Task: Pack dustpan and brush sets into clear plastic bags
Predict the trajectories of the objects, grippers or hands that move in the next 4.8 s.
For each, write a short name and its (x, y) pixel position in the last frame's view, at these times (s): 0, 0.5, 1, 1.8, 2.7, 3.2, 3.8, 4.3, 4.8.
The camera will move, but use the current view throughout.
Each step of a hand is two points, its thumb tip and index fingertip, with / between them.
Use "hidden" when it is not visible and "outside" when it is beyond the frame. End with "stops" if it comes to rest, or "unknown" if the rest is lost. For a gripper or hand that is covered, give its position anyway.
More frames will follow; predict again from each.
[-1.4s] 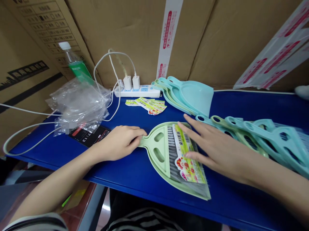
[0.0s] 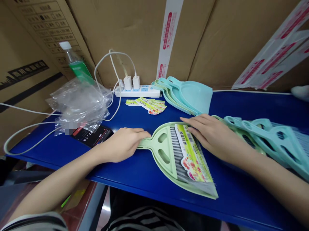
green dustpan and brush set with label card: (178, 156) (181, 162) (185, 158) (189, 158) (197, 149) (197, 147) (201, 159) (189, 162) (184, 162)
clear plastic bag: hidden hidden hidden hidden (113, 108) (135, 140) (134, 137) (139, 137) (141, 138)
left hand: (139, 139)/(150, 142) (145, 140)/(150, 143) (104, 104)/(104, 99) (97, 104)/(112, 92) (119, 127)/(143, 122) (138, 172)/(152, 173) (143, 142)/(151, 144) (140, 149)/(155, 152) (141, 151)/(157, 155)
right hand: (187, 126)/(176, 120) (185, 124)/(182, 132) (194, 122)/(198, 132) (198, 124)/(201, 131) (205, 114)/(213, 125) (209, 112)/(220, 124) (209, 120)/(216, 132) (199, 123)/(202, 133) (194, 124)/(200, 135)

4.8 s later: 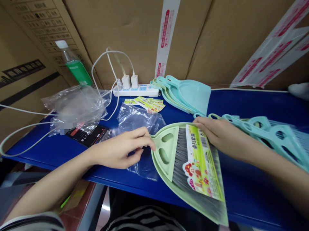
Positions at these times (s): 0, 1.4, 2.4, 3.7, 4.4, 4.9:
green dustpan and brush set with label card: (182, 161) (174, 154) (172, 151) (165, 140) (160, 139) (160, 139)
clear plastic bag: (139, 138) (139, 143) (144, 145) (164, 146) (170, 147) (170, 147)
left hand: (139, 150)/(156, 154) (133, 124)/(135, 127) (128, 128)/(127, 134) (124, 123)/(120, 131) (120, 120)/(116, 128) (120, 121)/(117, 128)
right hand: (193, 123)/(198, 134) (189, 121)/(193, 132) (183, 120)/(175, 121) (185, 127)/(180, 112) (188, 128)/(180, 114) (185, 134)/(182, 136)

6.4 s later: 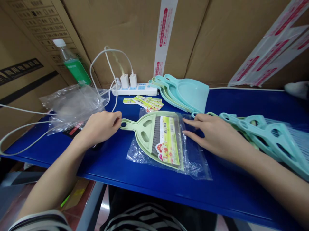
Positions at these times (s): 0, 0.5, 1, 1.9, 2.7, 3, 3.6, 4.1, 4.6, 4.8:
green dustpan and brush set with label card: (157, 137) (157, 137) (154, 136) (160, 135) (160, 133) (162, 132) stops
clear plastic bag: (168, 144) (168, 144) (164, 145) (168, 149) (159, 141) (162, 141) (162, 136) stops
left hand: (118, 120)/(115, 126) (117, 121)/(113, 128) (125, 117)/(122, 120) (134, 138)/(138, 150) (130, 127)/(141, 131) (130, 130)/(143, 133) (136, 153)/(140, 158) (139, 149)/(138, 151) (141, 147)/(134, 151) (143, 145)/(137, 149)
right hand: (183, 127)/(179, 122) (183, 129)/(181, 125) (190, 121)/(182, 116) (200, 130)/(199, 140) (193, 167)/(193, 152) (197, 176)/(194, 151) (191, 156)/(198, 163) (179, 152)/(194, 158) (179, 150)/(197, 153) (181, 145)/(190, 150)

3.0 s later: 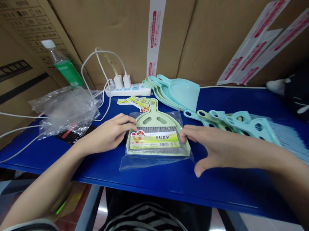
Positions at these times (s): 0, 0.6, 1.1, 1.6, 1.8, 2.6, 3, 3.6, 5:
clear plastic bag: (156, 140) (156, 135) (155, 136) (157, 136) (156, 134) (158, 136) (156, 132) stops
left hand: (125, 131)/(138, 133) (130, 153)/(135, 158) (133, 149)/(132, 151) (135, 147)/(129, 151) (137, 145)/(132, 149) (138, 143)/(138, 143) (138, 139)/(143, 136) (137, 136)/(143, 135) (139, 136)/(141, 140)
right hand: (189, 172)/(187, 148) (183, 153)/(190, 160) (171, 150)/(186, 155) (172, 148)/(188, 150) (173, 143)/(182, 148) (175, 144)/(180, 138) (177, 136)/(176, 138) (176, 137)/(173, 137) (175, 137)/(170, 140)

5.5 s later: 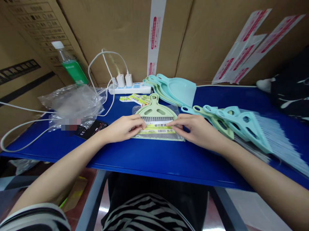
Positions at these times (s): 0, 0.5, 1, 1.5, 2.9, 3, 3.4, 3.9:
left hand: (141, 128)/(143, 132) (140, 128)/(141, 131) (140, 127)/(142, 131) (139, 126)/(142, 131) (148, 136)/(155, 130) (149, 136)/(155, 129) (149, 136)/(154, 128) (147, 132)/(149, 128)
right hand: (172, 126)/(165, 130) (173, 126)/(166, 129) (173, 126)/(165, 131) (172, 127)/(165, 130) (164, 134)/(156, 126) (164, 134)/(156, 126) (163, 134)/(155, 127) (166, 130)/(162, 129)

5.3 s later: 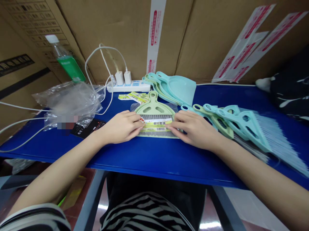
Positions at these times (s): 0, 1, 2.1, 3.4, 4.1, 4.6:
left hand: (142, 128)/(142, 128) (142, 127)/(142, 127) (142, 127)/(142, 127) (139, 127)/(152, 129) (141, 128)/(151, 127) (136, 125)/(145, 127)
right hand: (168, 127)/(170, 131) (169, 126)/(170, 131) (169, 126)/(167, 127) (165, 133)/(155, 127) (164, 133)/(155, 126) (168, 128)/(163, 128)

